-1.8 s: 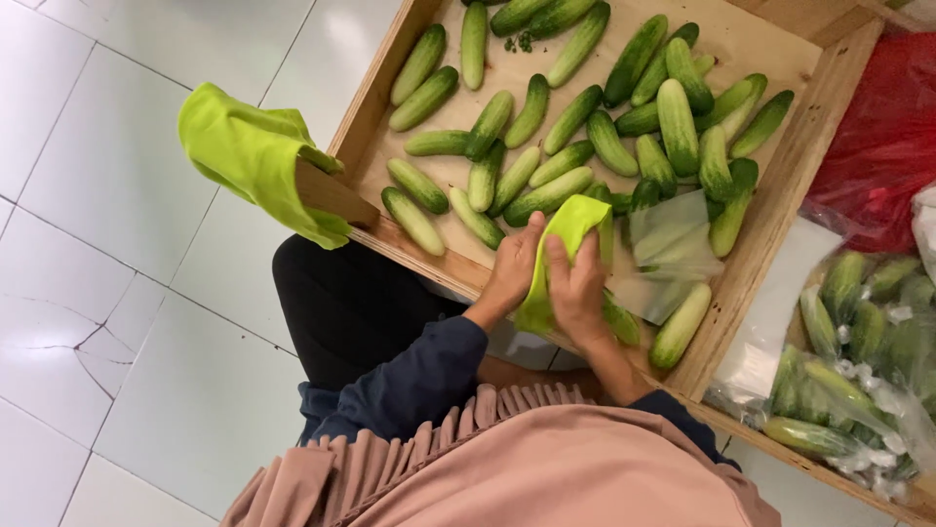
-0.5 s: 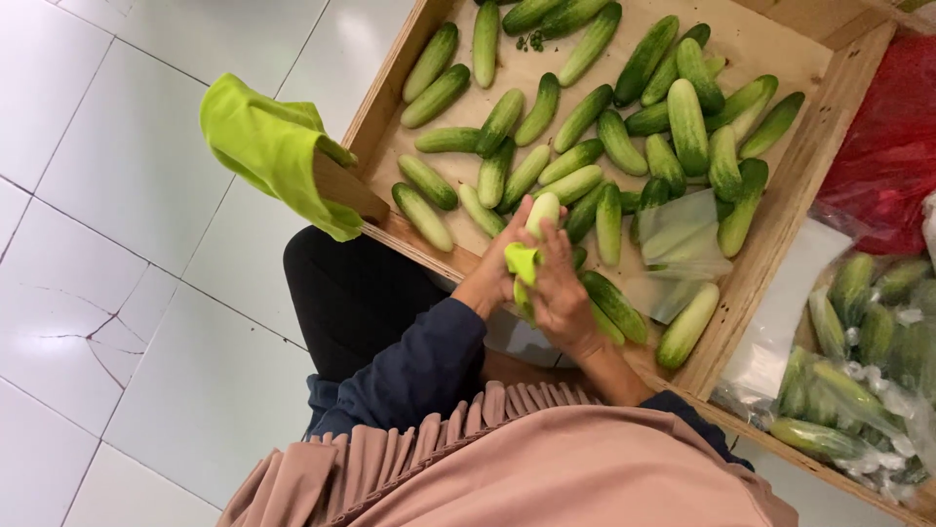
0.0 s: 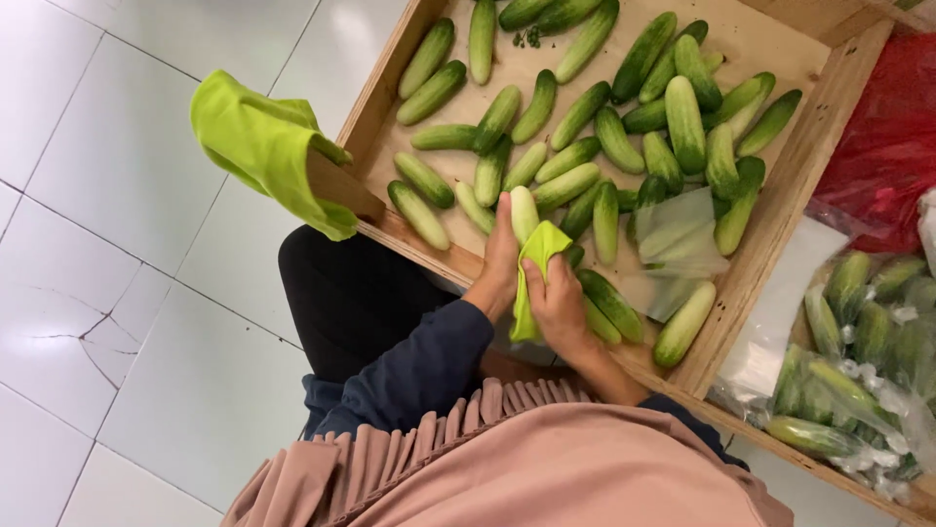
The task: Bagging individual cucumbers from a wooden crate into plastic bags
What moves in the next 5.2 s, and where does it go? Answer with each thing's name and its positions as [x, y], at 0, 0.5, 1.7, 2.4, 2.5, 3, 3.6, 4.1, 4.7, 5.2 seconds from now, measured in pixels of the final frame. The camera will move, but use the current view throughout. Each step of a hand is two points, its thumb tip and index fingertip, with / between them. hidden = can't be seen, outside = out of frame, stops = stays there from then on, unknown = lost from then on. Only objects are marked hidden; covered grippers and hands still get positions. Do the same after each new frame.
lime green wiping cloth: [538, 263] [573, 281] [563, 260] [562, 241] [564, 239] [563, 244] [587, 221] [625, 265] [570, 236] [559, 240]
pale green cucumber: [525, 227] [547, 248] [556, 251] [547, 267] [547, 265] [547, 273] [564, 271] [565, 260] [561, 269] [553, 268]
left hand: [500, 196]/[527, 208] [530, 215]/[582, 208] [525, 210]/[573, 199] [508, 207]/[572, 204] [510, 212]/[568, 205] [527, 219]/[559, 212] [559, 247]/[562, 213] [593, 280]/[569, 229] [570, 290]/[570, 241] [561, 282]/[555, 252]
right hand: [523, 263]/[539, 273] [565, 265]/[577, 237] [552, 254]/[570, 247] [551, 220]/[566, 219] [558, 219]/[572, 217] [569, 215]/[585, 185] [588, 206]/[579, 219] [684, 215]/[647, 212] [566, 235]/[575, 210] [548, 240]/[567, 211]

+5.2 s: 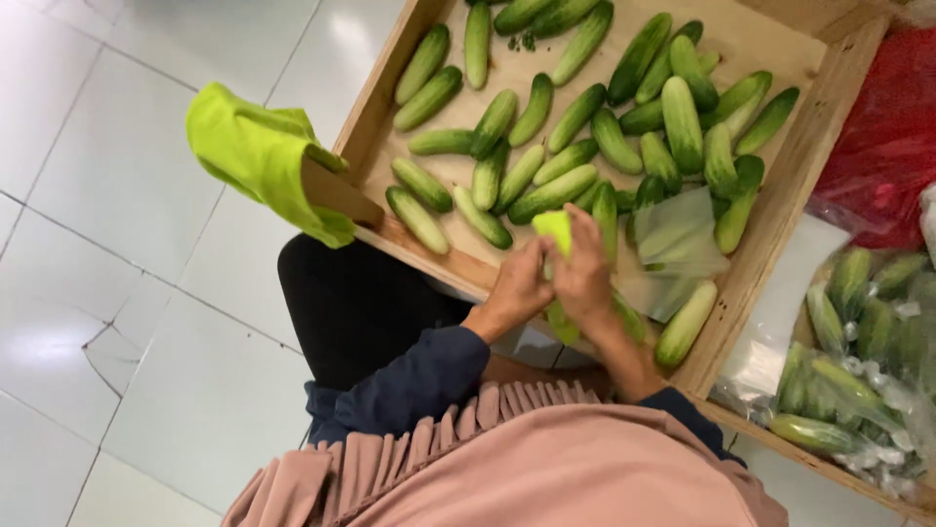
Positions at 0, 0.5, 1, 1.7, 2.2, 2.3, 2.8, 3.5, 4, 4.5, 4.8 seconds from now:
lime green wiping cloth: [554, 239] [620, 233] [595, 252] [535, 232] [560, 219] [570, 234] [538, 220] [558, 264] [529, 239] [524, 235] [585, 199]
pale green cucumber: [550, 266] [568, 271] [552, 281] [538, 278] [549, 281] [557, 281] [528, 265] [528, 234] [564, 230] [567, 225] [560, 251]
left hand: [558, 281]/[551, 250] [547, 217]/[583, 247] [556, 233]/[581, 277] [558, 218]/[565, 232] [556, 235]/[563, 249] [563, 237]/[563, 247] [506, 207]/[544, 216] [494, 203]/[520, 204] [561, 230]/[572, 228] [541, 233]/[559, 233] [558, 230]/[571, 219]
right hand: [544, 239]/[561, 209] [627, 246]/[626, 237] [619, 213]/[607, 252] [533, 238]/[540, 202] [558, 225]/[555, 227] [586, 210]/[578, 243] [529, 236]/[529, 241] [554, 246]/[557, 246] [518, 257]/[522, 246] [507, 247]/[518, 250] [587, 196]/[577, 210]

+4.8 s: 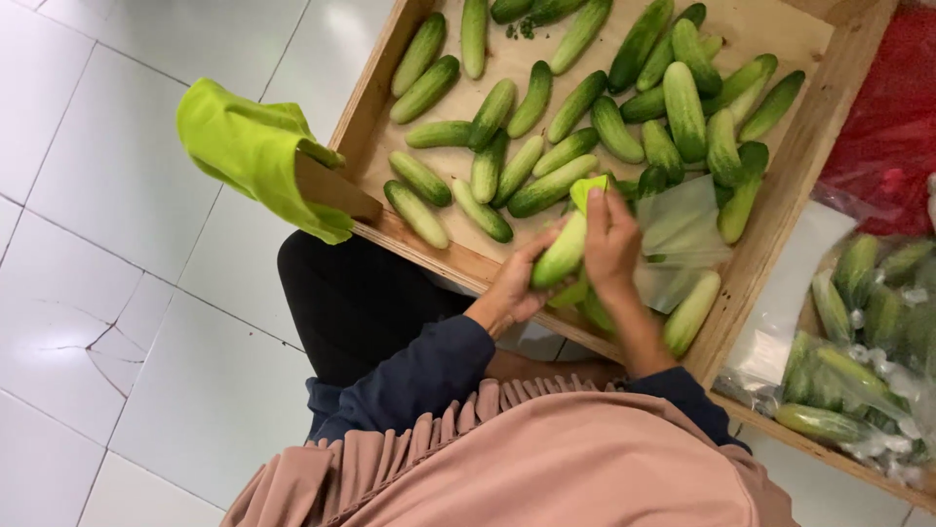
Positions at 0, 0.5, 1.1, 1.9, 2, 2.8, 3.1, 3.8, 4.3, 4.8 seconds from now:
lime green wiping cloth: [586, 198] [545, 216] [542, 226] [542, 226] [502, 258] [573, 209] [589, 218] [545, 229] [553, 216] [539, 227]
pale green cucumber: [562, 250] [533, 255] [534, 236] [533, 240] [524, 214] [542, 263] [539, 256] [529, 268] [545, 262] [546, 251]
left hand: [560, 229]/[573, 217] [536, 215]/[551, 192] [534, 212]/[552, 204] [528, 213]/[551, 204] [518, 205]/[547, 207] [548, 229]/[564, 228] [537, 227]/[561, 230] [539, 232]/[557, 237] [529, 210]/[564, 209] [522, 217]/[541, 192]
right hand: [589, 194]/[579, 208] [535, 226]/[550, 187] [544, 244]/[545, 206] [533, 248]/[536, 219] [490, 283]/[501, 267] [565, 209]/[562, 230] [590, 227]/[575, 222] [546, 242]/[547, 245] [556, 232]/[548, 209] [544, 230]/[541, 228]

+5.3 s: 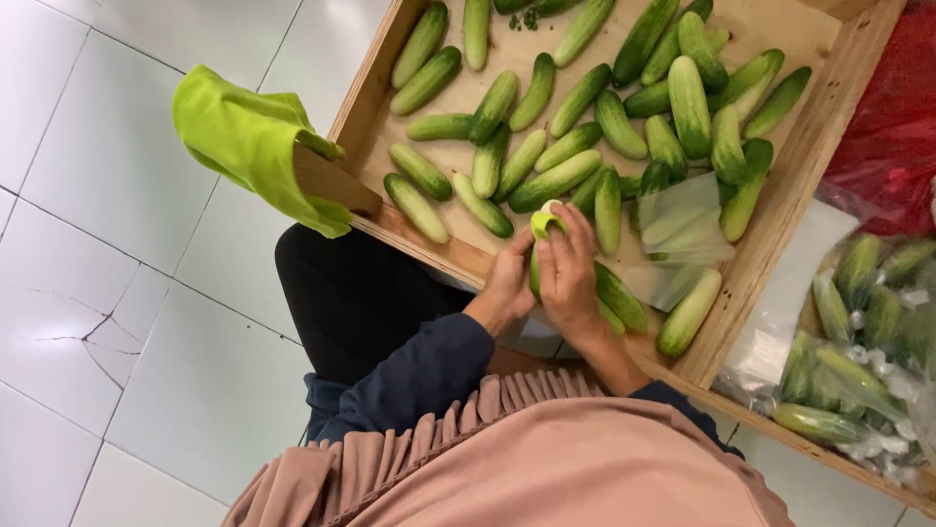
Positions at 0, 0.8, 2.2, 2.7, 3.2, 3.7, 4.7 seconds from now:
lime green wiping cloth: [546, 224] [612, 305] stops
pale green cucumber: [541, 253] [605, 297] [715, 285] [775, 213] [718, 173] [744, 208] [600, 196]
clear plastic bag: [682, 224] [682, 224] [687, 228] [648, 208] [611, 210] [542, 142] [564, 163]
left hand: [536, 225]/[549, 219] [613, 278]/[605, 263] [663, 202]/[654, 204] [660, 199]/[648, 134] [621, 174]/[619, 155] [502, 93]/[522, 63] [532, 124]/[561, 102]
right hand: [540, 240]/[542, 224] [631, 261]/[625, 289] [721, 300]/[714, 284] [780, 242]/[778, 203] [725, 194]/[728, 162] [762, 219]/[749, 204] [584, 221]/[588, 210]

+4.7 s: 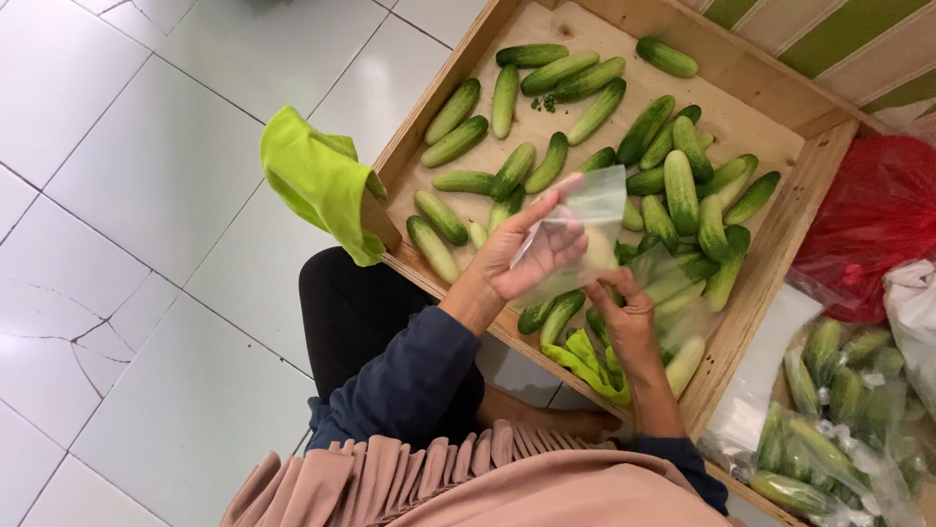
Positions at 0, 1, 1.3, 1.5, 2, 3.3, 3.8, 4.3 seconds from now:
pale green cucumber: [603, 263] [619, 306] [627, 314] [622, 317] [609, 323] [634, 329] [653, 306] [595, 300]
clear plastic bag: [573, 231] [549, 259] [548, 255] [548, 252] [554, 264] [586, 292] [628, 313] [590, 308]
left hand: [552, 196]/[576, 180] [556, 258]/[555, 272] [560, 268]/[560, 256] [558, 260]/[561, 257] [559, 262]/[563, 272] [566, 339]/[601, 264] [618, 304]/[644, 294] [592, 246]/[618, 223]
right hand: [587, 283]/[591, 274] [623, 304]/[640, 273] [637, 315]/[647, 286] [629, 318]/[642, 291] [605, 330]/[619, 294] [636, 331]/[641, 306] [632, 295]/[642, 294] [584, 296]/[602, 249]

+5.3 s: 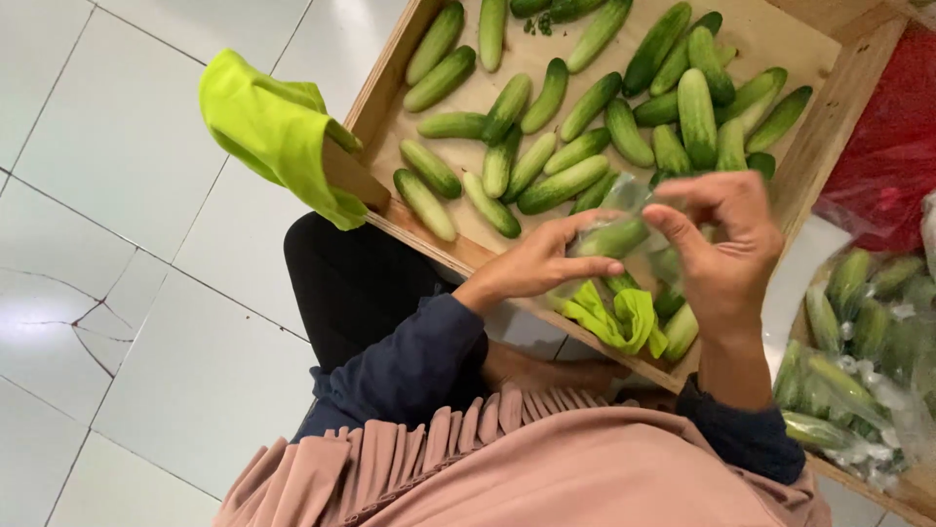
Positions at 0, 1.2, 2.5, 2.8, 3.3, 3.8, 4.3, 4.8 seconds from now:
pale green cucumber: [603, 246] [611, 269] [616, 243] [610, 256] [561, 285] [562, 286] [537, 314] [534, 307]
clear plastic bag: [611, 234] [687, 203] [680, 246] [671, 248] [610, 242] [609, 248] [603, 262] [594, 268]
left hand: [619, 269]/[636, 219] [621, 296]/[640, 238] [597, 274]/[604, 278] [590, 292]/[598, 212] [601, 303]/[597, 283] [608, 294]/[609, 281] [597, 294]/[590, 312] [593, 303]/[584, 314]
right hand: [649, 205]/[666, 200] [789, 165]/[802, 145] [673, 223]/[672, 212] [646, 227]/[646, 215] [661, 214]/[673, 201] [598, 253]/[602, 241] [676, 207]/[681, 194] [598, 240]/[609, 234]

